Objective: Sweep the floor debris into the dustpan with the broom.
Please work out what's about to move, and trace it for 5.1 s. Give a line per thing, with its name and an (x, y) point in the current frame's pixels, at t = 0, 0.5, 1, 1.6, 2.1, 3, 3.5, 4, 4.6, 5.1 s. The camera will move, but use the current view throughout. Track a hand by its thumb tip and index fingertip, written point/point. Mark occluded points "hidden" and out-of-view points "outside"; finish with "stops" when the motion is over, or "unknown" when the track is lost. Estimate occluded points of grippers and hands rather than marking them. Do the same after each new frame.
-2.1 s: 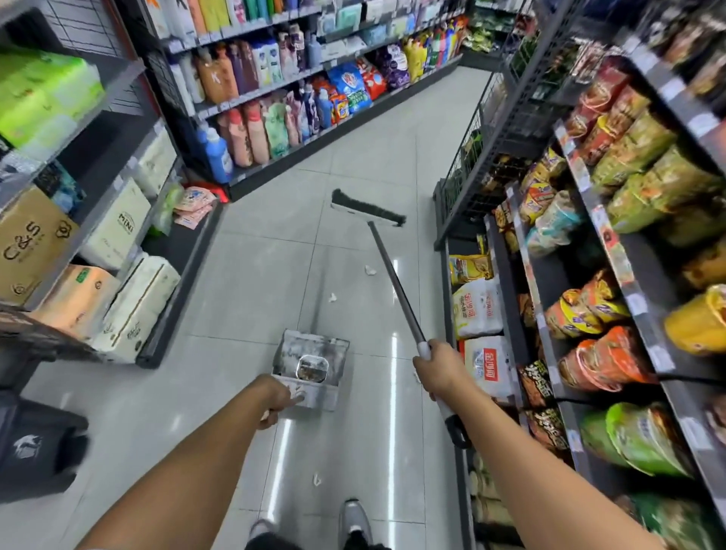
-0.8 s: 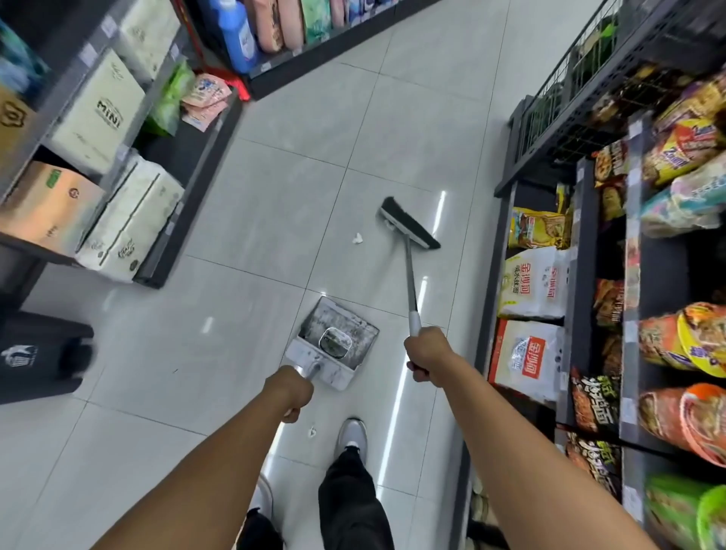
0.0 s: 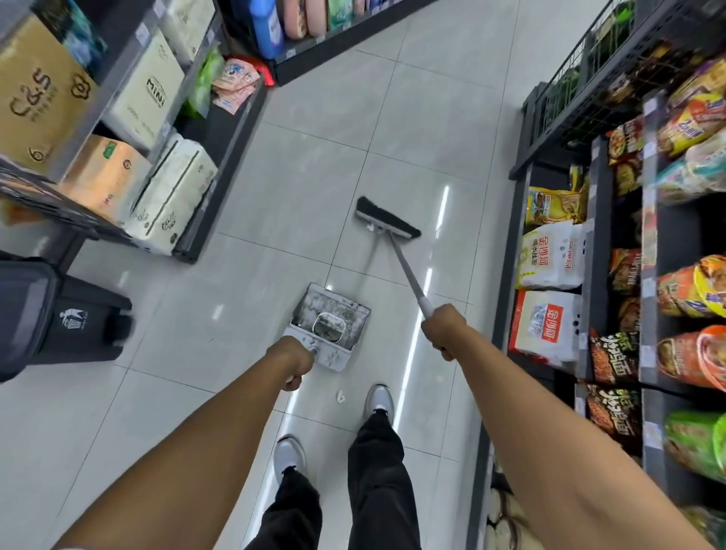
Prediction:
broom with grey handle and black bristles: (404, 263) (404, 321) (376, 397) (493, 389) (415, 444) (350, 454) (373, 386) (350, 472) outside outside
grey long-handled dustpan: (327, 328) (296, 398) (265, 447) (333, 424) (322, 433) (204, 484) (272, 452) (259, 520) outside outside
white crumpled paper scrap: (379, 276) (357, 321) (357, 321) (357, 321) (357, 321) (357, 321) (357, 321) (339, 376) (311, 461) (312, 461)
white crumpled paper scrap: (371, 227) (348, 311) (348, 311) (348, 311) (348, 311) (348, 311) (348, 311) (331, 364) (305, 445) (308, 438)
white crumpled paper scrap: hidden hidden (459, 351) (459, 351) (395, 360) (355, 341) (355, 341) hidden hidden hidden
left hand: (315, 363)/(305, 368) (259, 424)/(264, 424) (219, 465)/(229, 471) (292, 444)/(288, 450) (292, 446)/(298, 438) (172, 502)/(182, 491) (240, 485)/(241, 490) (208, 543)/outside outside outside
right hand: (431, 325)/(431, 327) (441, 350)/(451, 370) (454, 469)/(460, 475) (501, 434)/(508, 433) (445, 501)/(437, 514) (393, 544)/(398, 535) (425, 444)/(422, 446) outside outside outside

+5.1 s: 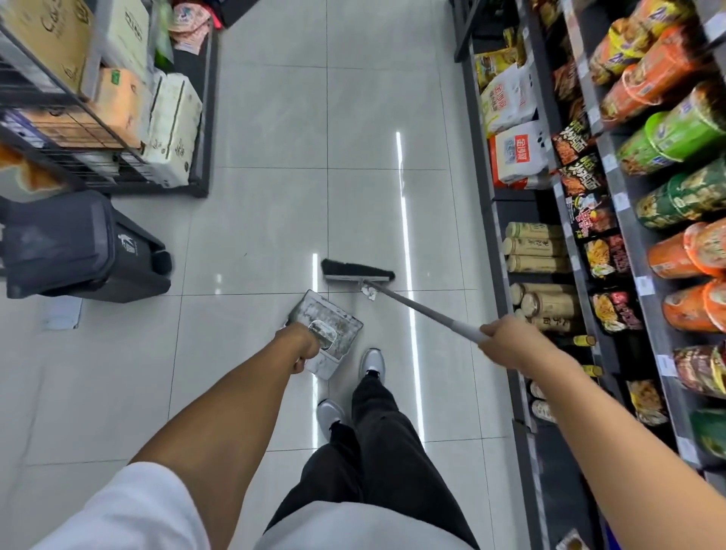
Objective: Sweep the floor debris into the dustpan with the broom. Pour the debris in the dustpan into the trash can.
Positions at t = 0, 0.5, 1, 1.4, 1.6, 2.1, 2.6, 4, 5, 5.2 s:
broom with grey handle and black bristles: (408, 303) (447, 259) (374, 284) (354, 286) (364, 300) (368, 299) (370, 294) (110, 19) (75, 88) (77, 89)
grey long-handled dustpan: (324, 332) (343, 294) (316, 276) (315, 278) (320, 283) (324, 294) (320, 282) (148, 161) (96, 197) (58, 187)
left hand: (311, 360)/(303, 357) (323, 307)/(312, 309) (298, 290)/(291, 288) (301, 291)/(300, 286) (302, 294)/(298, 292) (304, 299)/(301, 291) (308, 301)/(287, 306) (158, 185)/(167, 188) (85, 250)/(92, 236) (40, 238)/(45, 215)
right hand: (487, 338)/(482, 346) (490, 318)/(486, 325) (378, 352)/(372, 368) (360, 350)/(347, 373) (362, 361)/(354, 374) (360, 359)/(354, 370) (397, 350)/(395, 372) (124, 7)/outside (54, 85)/(40, 76) (58, 88)/(45, 77)

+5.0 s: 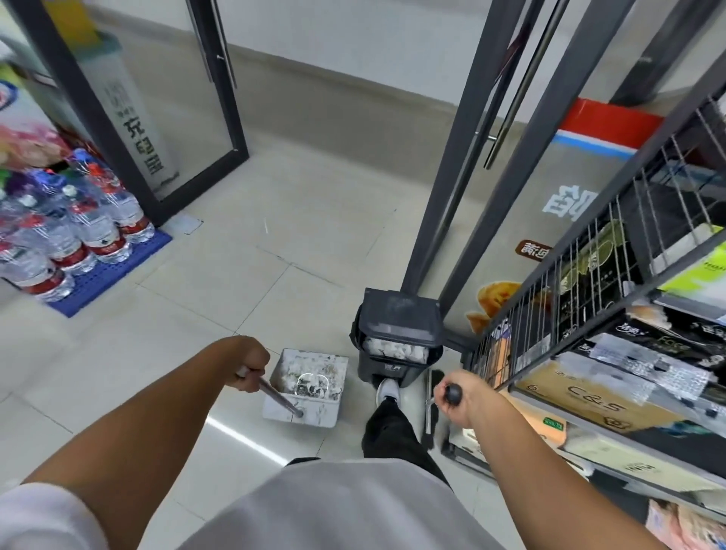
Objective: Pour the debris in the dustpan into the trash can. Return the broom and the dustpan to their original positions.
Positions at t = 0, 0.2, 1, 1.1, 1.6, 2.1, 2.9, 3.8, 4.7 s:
broom with grey handle and black bristles: (436, 405) (435, 406) (438, 408) (436, 407) (430, 406) (433, 403) (423, 422) (434, 426) outside
grey long-handled dustpan: (306, 388) (301, 369) (378, 328) (379, 327) (401, 315) (400, 307) (392, 314) (369, 335) outside
left hand: (251, 368)/(258, 377) (255, 347)/(262, 357) (295, 326)/(301, 328) (295, 326)/(299, 329) (327, 319)/(336, 326) (325, 325)/(330, 331) (322, 359)/(324, 360) (330, 323)/(329, 318) (497, 548)/(489, 528)
right hand: (442, 387)/(443, 382) (439, 390)/(443, 385) (448, 413)/(448, 404) (449, 412)/(451, 404) (438, 420)/(439, 411) (446, 423)/(448, 415) (437, 449)/(437, 441) (458, 438)/(464, 434) outside

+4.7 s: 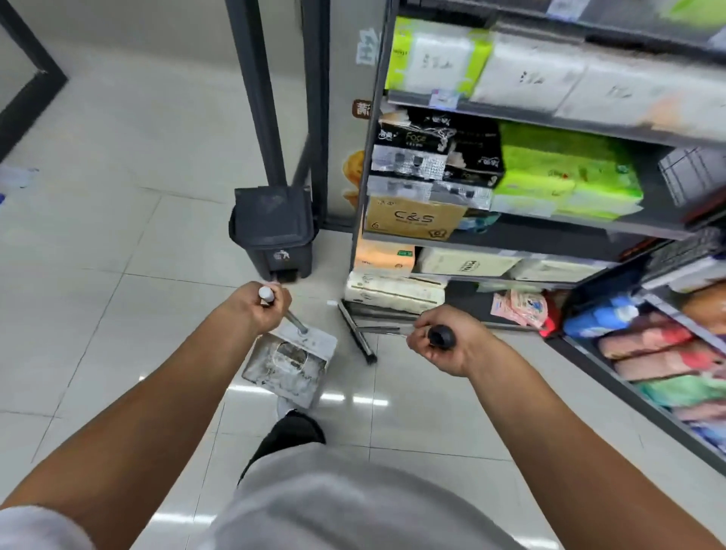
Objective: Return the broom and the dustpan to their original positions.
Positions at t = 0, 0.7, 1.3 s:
broom with grey handle and black bristles: (386, 330) (482, 289) (470, 219)
grey long-handled dustpan: (290, 359) (379, 315) (401, 302)
left hand: (281, 296)/(281, 290) (370, 288)/(376, 285) (384, 277)/(389, 276)
right hand: (417, 329)/(422, 322) (526, 284)/(524, 285) (464, 203)/(467, 195)

